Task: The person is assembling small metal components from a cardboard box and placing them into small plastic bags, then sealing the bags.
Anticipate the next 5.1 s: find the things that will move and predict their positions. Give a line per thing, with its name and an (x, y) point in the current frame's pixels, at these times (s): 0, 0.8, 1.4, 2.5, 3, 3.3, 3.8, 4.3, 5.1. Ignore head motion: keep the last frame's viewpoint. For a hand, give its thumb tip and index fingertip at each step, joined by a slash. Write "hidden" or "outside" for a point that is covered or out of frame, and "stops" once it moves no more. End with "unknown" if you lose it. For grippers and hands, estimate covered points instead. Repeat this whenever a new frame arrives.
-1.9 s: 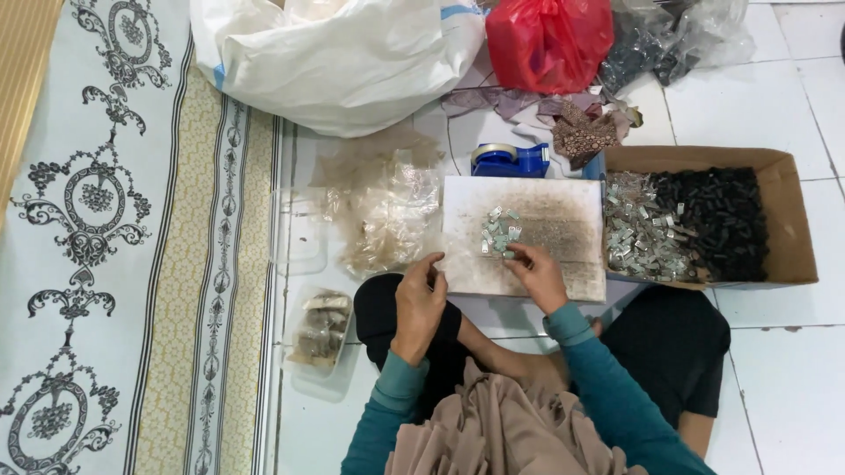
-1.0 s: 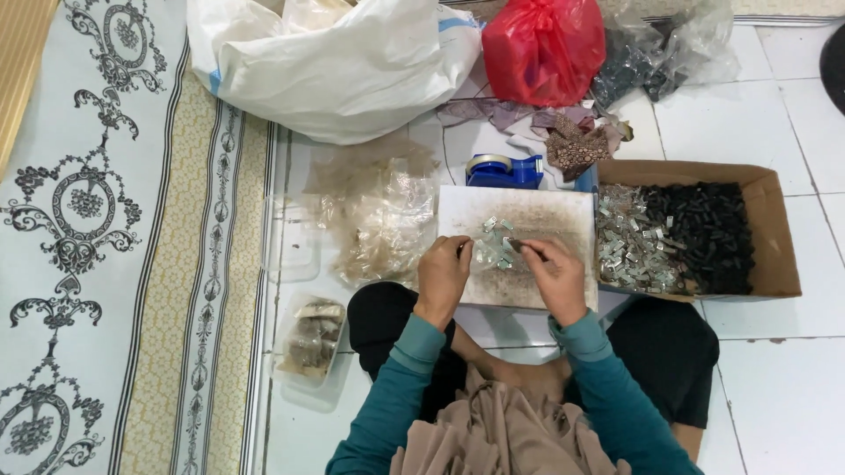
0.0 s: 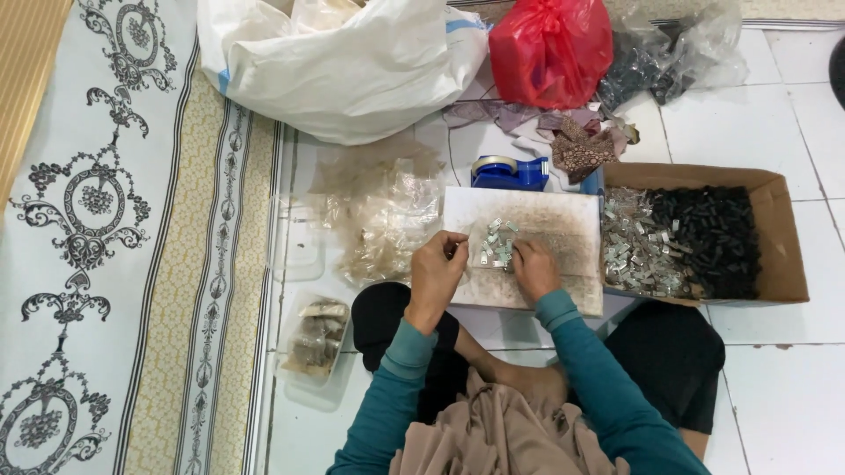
small clear plastic bag: (478, 245) (490, 248) (483, 246) (483, 252) (486, 231) (482, 219) (493, 231) (511, 235) (509, 235)
bunch of small silver metal clips: (498, 245) (503, 255) (503, 255) (503, 255) (503, 255) (504, 257) (513, 261) (530, 272) (530, 272)
left hand: (463, 246)/(464, 242) (479, 258)/(478, 253) (465, 252)/(466, 247) (467, 255)/(468, 251) (465, 229)/(471, 211) (471, 233)/(487, 230) (483, 236)/(498, 220) (489, 240)/(511, 221) (500, 237)/(505, 205)
right hand: (514, 252)/(514, 244) (532, 239)/(531, 232) (509, 227)/(506, 215) (491, 247)/(486, 231) (503, 230)/(496, 203) (507, 268)/(515, 244) (524, 260)/(528, 256) (528, 209)/(532, 204) (520, 217)/(513, 208)

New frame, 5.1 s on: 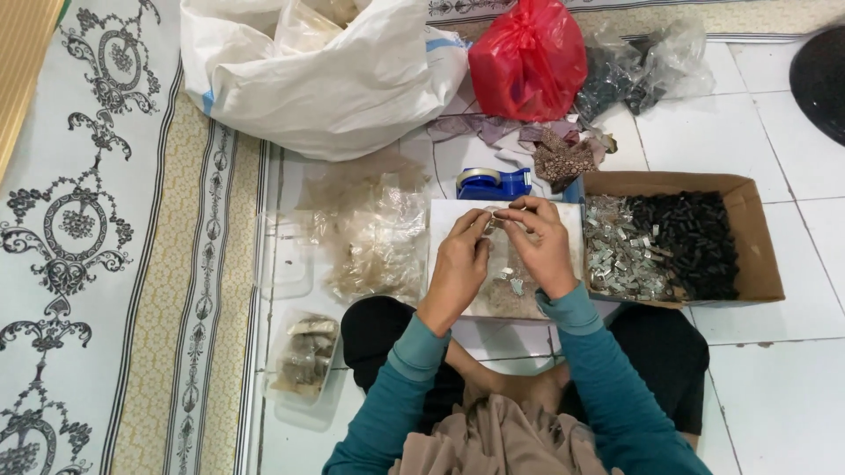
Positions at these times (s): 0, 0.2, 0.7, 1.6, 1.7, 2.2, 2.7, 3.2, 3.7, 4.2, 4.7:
small clear plastic bag: (494, 240) (487, 231) (474, 234) (479, 240) (478, 243) (455, 236) (472, 239) (485, 245) (466, 238) (461, 242) (478, 245)
bunch of small silver metal clips: (510, 277) (510, 277) (510, 277) (510, 277) (503, 273) (488, 265) (485, 271) (519, 285) (482, 270) (499, 262) (503, 246)
left hand: (485, 242)/(489, 211) (470, 242)/(478, 210) (452, 246)/(466, 218) (465, 253)/(472, 225) (461, 252)/(471, 228) (442, 251)/(456, 233) (450, 253)/(461, 227) (468, 255)/(474, 226) (448, 252)/(452, 223) (450, 259)/(453, 229) (468, 258)/(472, 231)
right hand: (505, 223)/(498, 215) (530, 208)/(524, 196) (492, 254)/(483, 236) (509, 234)/(475, 225) (489, 237)/(477, 232) (497, 264)/(493, 244) (505, 263)/(505, 260) (499, 231)/(493, 223) (481, 266)/(494, 248) (478, 273)/(484, 272) (486, 240)/(485, 227)

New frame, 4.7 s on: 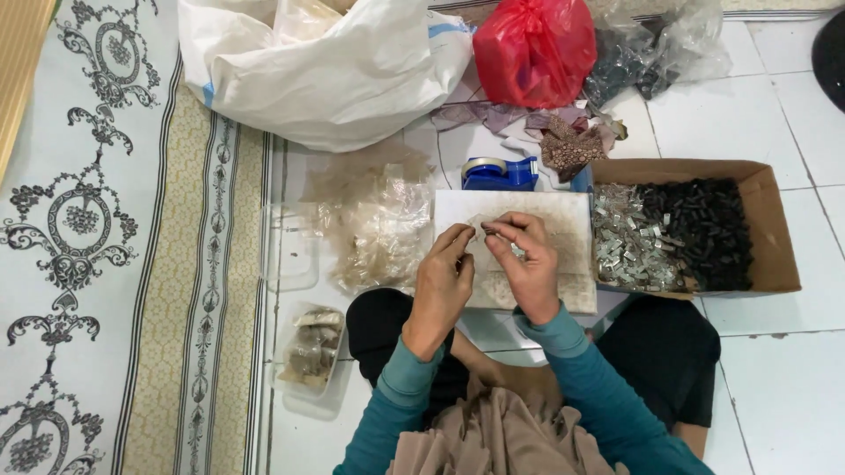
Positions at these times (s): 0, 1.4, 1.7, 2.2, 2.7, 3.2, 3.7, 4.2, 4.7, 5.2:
small clear plastic bag: (479, 243) (484, 242) (487, 242) (490, 235) (488, 233) (492, 231) (493, 227) (492, 236) (489, 233) (495, 238)
bunch of small silver metal clips: (504, 243) (517, 248) (520, 256) (520, 255) (518, 232) (517, 209) hidden hidden hidden hidden
left hand: (469, 256)/(473, 228) (467, 251)/(472, 221) (469, 251)/(476, 221) (470, 245)/(476, 213) (469, 245)/(475, 215) (468, 243)/(472, 211) (473, 238)/(478, 204) (472, 245)/(478, 214) (469, 241)/(474, 211) (477, 249)/(482, 218)
right hand: (487, 237)/(486, 224) (522, 278)/(524, 274) (526, 257)/(527, 251) (524, 212)/(521, 201) (515, 251)/(520, 247) (524, 217)/(519, 202) (521, 258)/(524, 249) (532, 249)/(532, 247) (538, 236)/(536, 227) (524, 325)/(521, 320)

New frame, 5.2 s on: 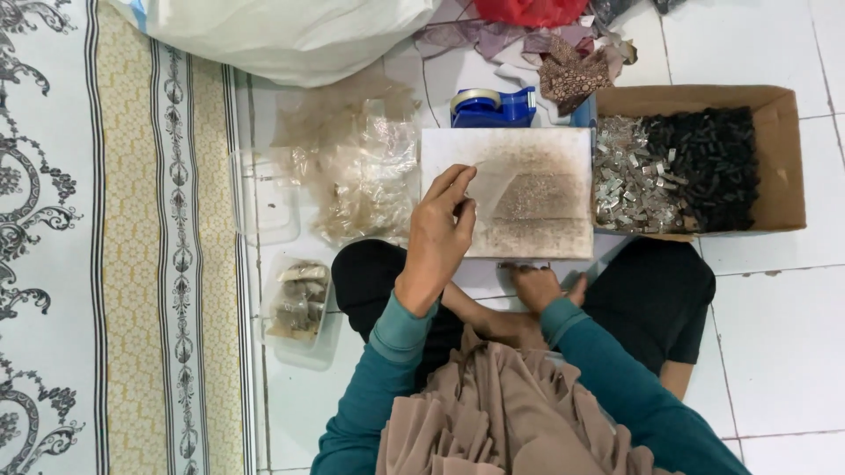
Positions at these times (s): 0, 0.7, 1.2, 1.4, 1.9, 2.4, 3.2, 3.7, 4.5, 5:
small clear plastic bag: (488, 190) (485, 200) (486, 202) (484, 202) (487, 212) (486, 200) (535, 146) (487, 194) (496, 214) (494, 214)
bunch of small silver metal clips: hidden hidden hidden hidden hidden (473, 254) (520, 216) (490, 164) (490, 174) (487, 177)
left hand: (469, 202)/(474, 167) (464, 210)/(469, 173) (467, 211)/(473, 174) (462, 211)/(471, 174) (460, 206)/(483, 171) (456, 148)/(471, 119) (511, 212)/(508, 204) (453, 208)/(443, 169) (462, 244)/(490, 219) (480, 224)/(489, 206)
right hand: (516, 277)/(514, 272) (514, 276)/(512, 272) (505, 292)/(511, 285) (500, 296)/(499, 289) (496, 196)/(496, 185) (486, 181)/(494, 172) (524, 127)/(537, 112) (489, 226)/(486, 220) (540, 242)/(507, 219) (503, 195)/(513, 195)

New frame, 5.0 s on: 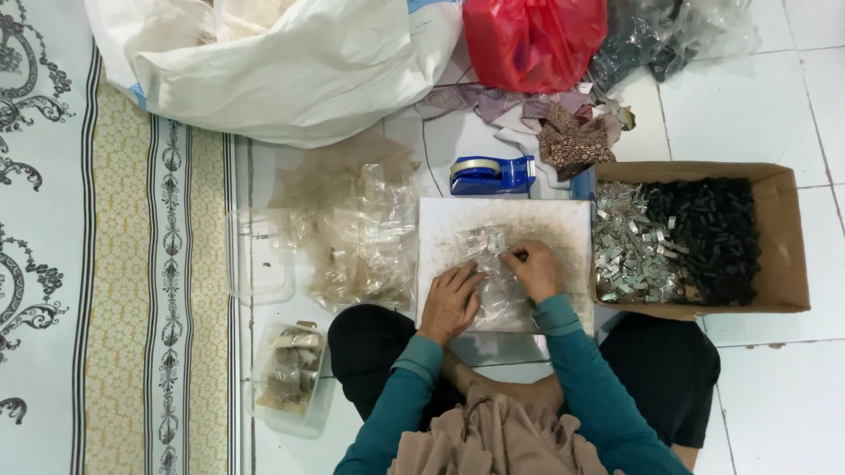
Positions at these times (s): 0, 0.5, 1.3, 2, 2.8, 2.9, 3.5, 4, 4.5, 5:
bunch of small silver metal clips: (485, 241) (487, 237) (486, 234) (488, 247) (487, 246) (487, 246) (487, 244) (488, 250) (494, 269) (495, 270)
left hand: (478, 290)/(487, 272) (474, 286)/(483, 271) (480, 340)/(497, 312) (496, 311)/(497, 304) (503, 308)/(507, 281) (506, 312)/(508, 286) (500, 305)/(504, 284) (494, 308)/(497, 302) (493, 314)/(490, 309) (476, 297)/(476, 275)
right hand: (501, 255)/(512, 254) (516, 254)/(525, 234) (546, 319)/(513, 300) (524, 307)/(520, 300) (504, 274)/(523, 257) (505, 275)/(525, 253) (508, 304)/(507, 278) (513, 303)/(507, 294) (523, 309)/(525, 302) (511, 288)/(520, 282)

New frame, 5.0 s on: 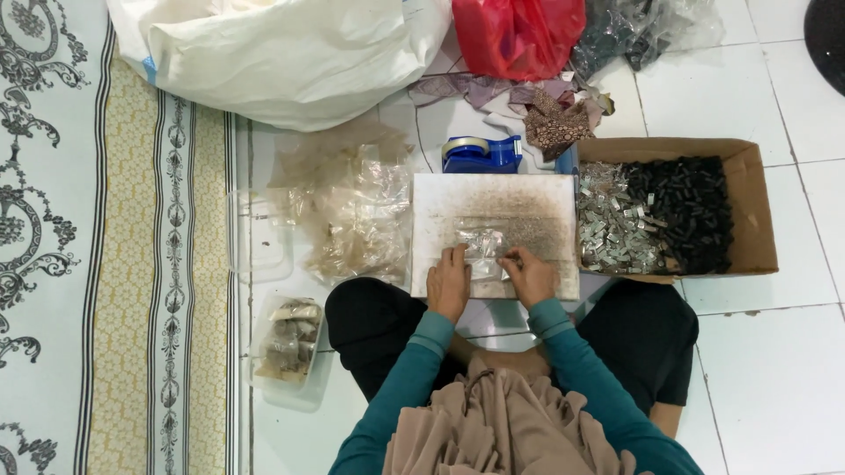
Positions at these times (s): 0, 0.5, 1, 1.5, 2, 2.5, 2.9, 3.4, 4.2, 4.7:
small clear plastic bag: (483, 253) (482, 249) (482, 251) (482, 252) (484, 251) (482, 248) (484, 246) (484, 244) (487, 240) (485, 234)
left hand: (466, 267)/(466, 246) (482, 281)/(488, 269) (479, 276)/(477, 274) (469, 271)/(468, 267) (470, 276)/(473, 271) (465, 265)/(465, 264) (462, 263)/(470, 262) (472, 266)/(468, 260) (473, 257)/(464, 252) (469, 252)/(464, 248)
right hand: (499, 260)/(507, 256) (493, 284)/(495, 268) (501, 271)/(502, 270) (505, 264)/(510, 266) (505, 274)/(504, 263) (508, 258)/(512, 258) (512, 258)/(506, 256) (505, 257)/(507, 254) (520, 189)/(522, 184) (510, 157)/(512, 151)

